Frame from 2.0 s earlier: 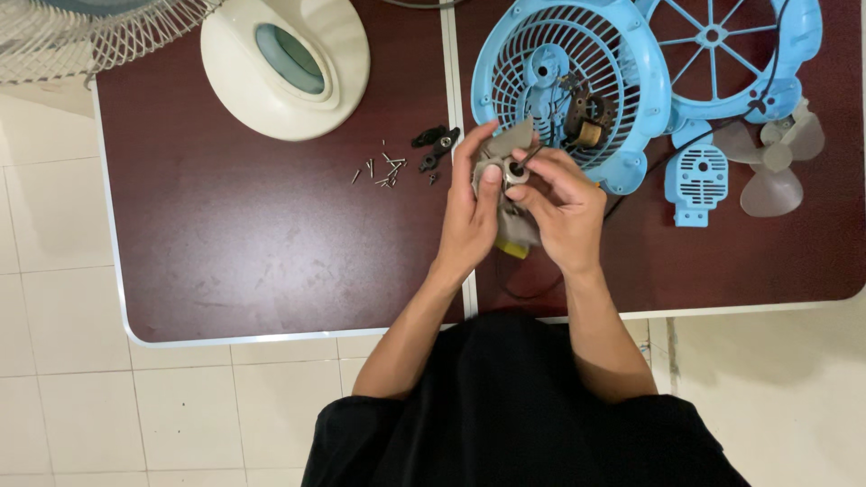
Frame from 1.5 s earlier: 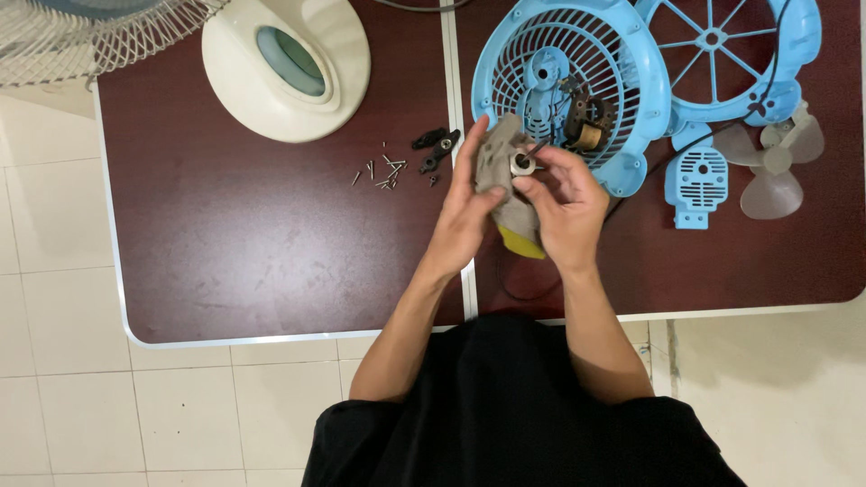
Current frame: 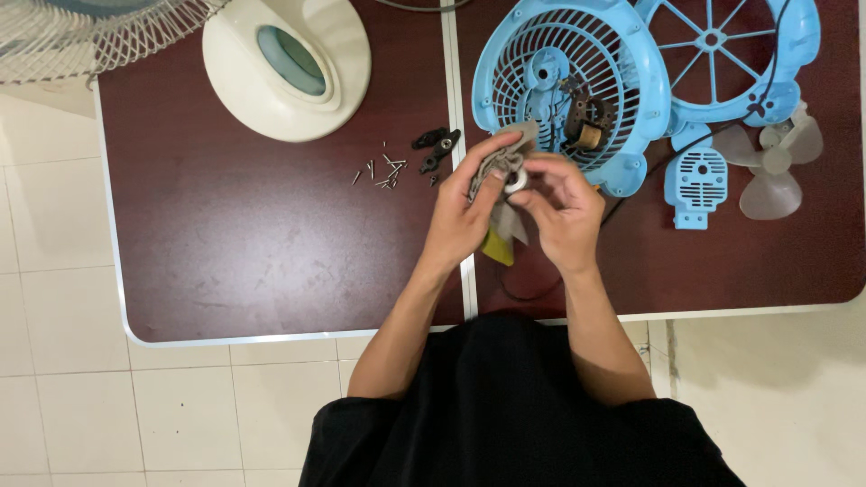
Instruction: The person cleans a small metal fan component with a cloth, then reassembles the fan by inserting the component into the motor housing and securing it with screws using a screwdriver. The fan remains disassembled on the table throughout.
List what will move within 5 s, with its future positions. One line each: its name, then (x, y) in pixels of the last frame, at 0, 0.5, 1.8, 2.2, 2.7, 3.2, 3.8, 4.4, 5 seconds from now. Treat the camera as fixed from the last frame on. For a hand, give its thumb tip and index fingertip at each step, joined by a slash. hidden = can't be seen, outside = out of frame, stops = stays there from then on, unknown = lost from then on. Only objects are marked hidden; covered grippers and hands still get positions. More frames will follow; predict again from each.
gray and yellow cloth: (499, 189) (494, 166) (482, 187) (470, 182) (486, 200) (427, 197) (426, 212) stops
metal rotor with shaft: (516, 177) (519, 176) (507, 170) (521, 168) (497, 168) (527, 157) (564, 147) (580, 154) (639, 138)
left hand: (500, 171)/(514, 137) (507, 175)/(488, 110) (501, 187)/(488, 159) (488, 182)/(488, 161) (489, 177)/(492, 140) (441, 170)/(437, 146) (434, 198)/(434, 185) (399, 182)/(401, 173) (525, 193)/(523, 184)
right hand: (512, 192)/(528, 163) (504, 191)/(511, 158) (521, 175)/(513, 166) (540, 166)/(525, 164) (498, 184)/(511, 158) (540, 166)/(538, 147) (564, 153)/(569, 130) (596, 152)/(590, 138) (630, 144)/(647, 123)

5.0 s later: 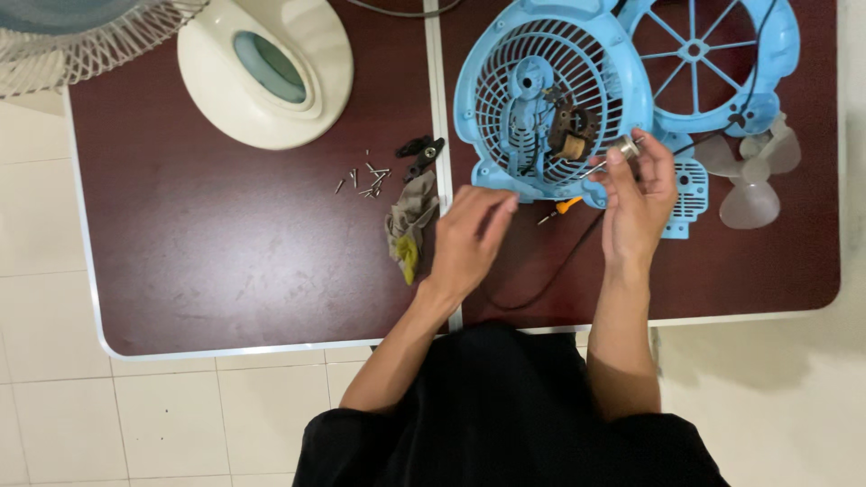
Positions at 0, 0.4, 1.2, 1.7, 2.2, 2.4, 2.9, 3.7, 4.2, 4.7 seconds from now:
metal rotor with shaft: (625, 149) (622, 151) (550, 136) (551, 126) (436, 210) (423, 201) (441, 171) (440, 168) (437, 165) (447, 163)
black bracket with metal bearing: (429, 153) (429, 153) (429, 153) (431, 153) (429, 157) (409, 154) (396, 163) stops
black plastic bearing cover: (413, 172) (413, 172) hidden hidden hidden hidden hidden hidden (395, 178) (413, 167)
left hand: (512, 205)/(510, 196) (525, 213)/(523, 201) (429, 182)/(429, 174) (426, 167)/(417, 146) (425, 168)/(419, 152) (406, 166)/(398, 154) (396, 173)/(388, 161) (418, 183)/(406, 161) (397, 187)/(391, 174) (414, 183)/(406, 158)
right hand: (616, 155)/(633, 133) (614, 154)/(630, 133) (542, 144)/(551, 118) (548, 135)/(559, 111) (444, 227)/(439, 195) (431, 213)/(432, 187) (445, 183)/(450, 157) (445, 189)/(452, 153) (435, 192)/(434, 173) (432, 191)/(430, 172)

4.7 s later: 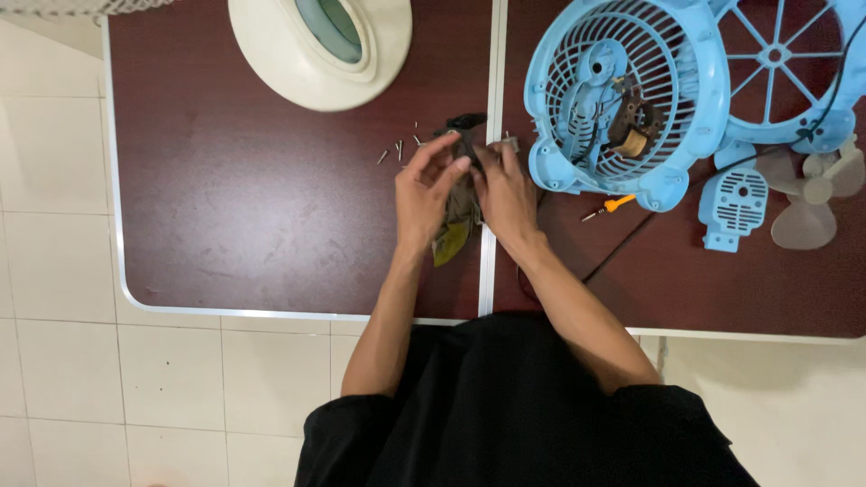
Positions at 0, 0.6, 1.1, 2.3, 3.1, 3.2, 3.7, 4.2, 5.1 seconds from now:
black plastic bearing cover: (463, 146) (509, 169) (532, 196) (562, 207) (583, 225) (581, 220) (560, 194) (565, 199) (558, 196)
left hand: (465, 164)/(458, 136) (518, 191)/(512, 153) (511, 201)/(531, 180) (552, 222)/(554, 186) (576, 243)/(575, 211) (573, 242)/(571, 205) (547, 215)/(553, 177) (551, 212)/(558, 179) (546, 211)/(549, 183)
right hand: (477, 174)/(478, 154) (488, 192)/(485, 177) (576, 207)/(594, 189) (572, 214)/(578, 206) (582, 225)/(581, 218) (586, 225)/(581, 216) (564, 209)/(576, 202) (573, 211)/(603, 193) (565, 211)/(578, 198)

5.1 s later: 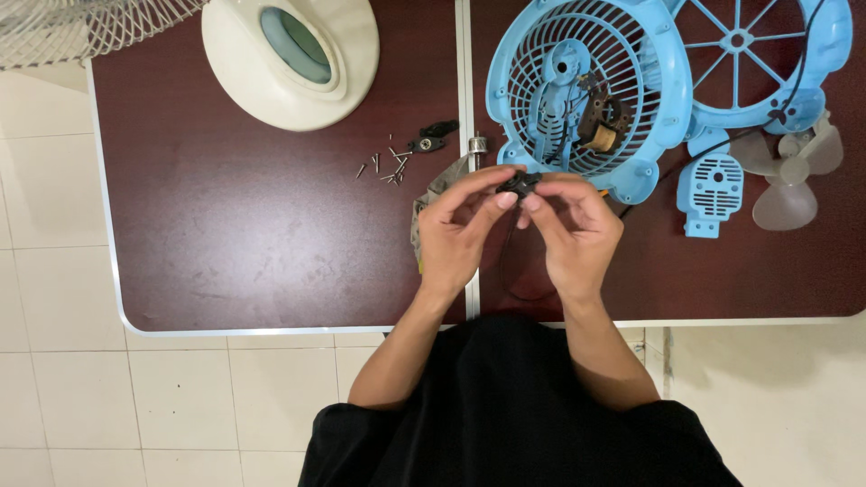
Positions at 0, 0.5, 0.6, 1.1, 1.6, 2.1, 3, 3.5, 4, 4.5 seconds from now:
left hand: (509, 200)/(509, 172) (513, 205)/(517, 178) (516, 207)/(517, 180) (520, 214)/(519, 182) (512, 207)/(505, 185) (513, 198)/(512, 168) (516, 206)/(526, 178) (513, 199)/(522, 170) (504, 183)/(512, 160) (525, 195)/(511, 169)
right hand: (529, 200)/(539, 186) (538, 197)/(550, 183) (543, 200)/(552, 178) (542, 207)/(549, 194) (566, 194)/(574, 180) (541, 198)/(552, 183) (531, 207)/(547, 196) (529, 201)/(542, 192) (512, 199)/(537, 168) (522, 192)/(537, 166)

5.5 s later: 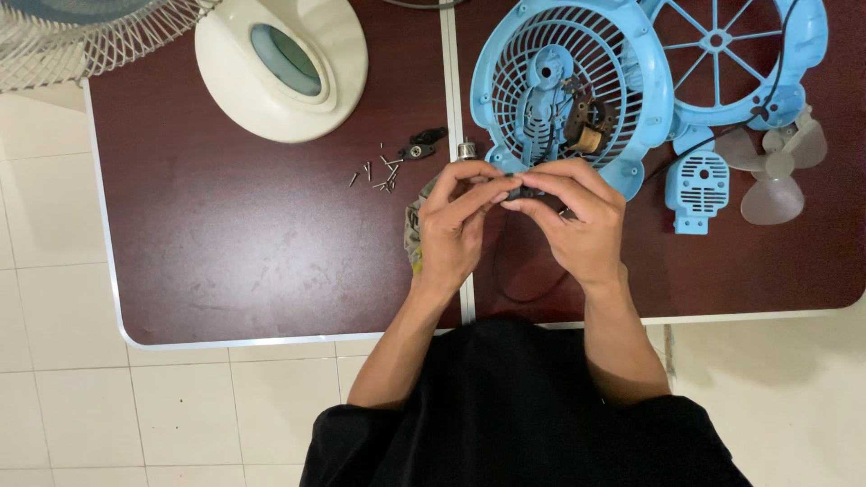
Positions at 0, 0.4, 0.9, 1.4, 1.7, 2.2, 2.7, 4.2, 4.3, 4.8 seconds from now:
black plastic bearing cover: (522, 191) (533, 177) (604, 114) (580, 79) (558, 59) (586, 57) hidden hidden hidden hidden
blue fan housing with grille: (571, 91) (571, 91) (561, 95) (545, 89) (541, 92) (539, 94) (547, 94) (549, 99) stops
motor stator with copper coil: (587, 124) (587, 124) (587, 124) (587, 124) (587, 124) (587, 124) (572, 116) (539, 118) (540, 119) (539, 130)
left hand: (498, 194)/(516, 176) (514, 184)/(518, 170) (473, 108)/(467, 68) (449, 141)/(475, 100) (476, 146)/(491, 129) (508, 130)/(519, 118) stops
right hand: (510, 202)/(525, 173) (524, 192)/(535, 165) (604, 130)/(620, 104) (574, 90)/(587, 63) (555, 72)/(563, 46) (576, 71)/(593, 36) (565, 122)/(581, 92) (536, 126)/(537, 82) (553, 98)/(558, 71) (543, 111)/(534, 112)

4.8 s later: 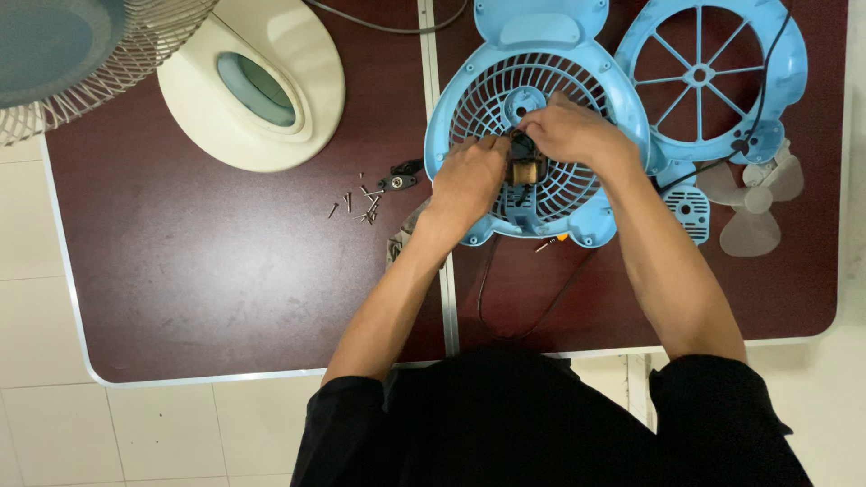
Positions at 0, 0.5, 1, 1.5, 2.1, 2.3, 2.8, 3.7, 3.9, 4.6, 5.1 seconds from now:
black plastic bearing cover: hidden hidden (542, 95) (529, 100) (528, 100) (522, 105) (518, 110) (525, 108) stops
left hand: (494, 164)/(500, 150) (523, 188)/(516, 125) (517, 191)/(514, 124) (522, 182)/(510, 128) (516, 142)/(508, 109) (517, 159)/(511, 128) (525, 166)/(510, 129) (525, 168)/(511, 128) (524, 166)/(510, 128) (529, 158)/(525, 99) (533, 159)/(519, 105)
right hand: (530, 132)/(520, 131) (545, 134)/(531, 112) (534, 107)/(532, 82) (533, 109)/(528, 87) (532, 104)/(534, 85) (527, 111)/(526, 92) (526, 117)/(521, 104) (542, 105)/(535, 83) (558, 92)/(547, 76) (556, 118)/(541, 103) (558, 127)/(538, 108)

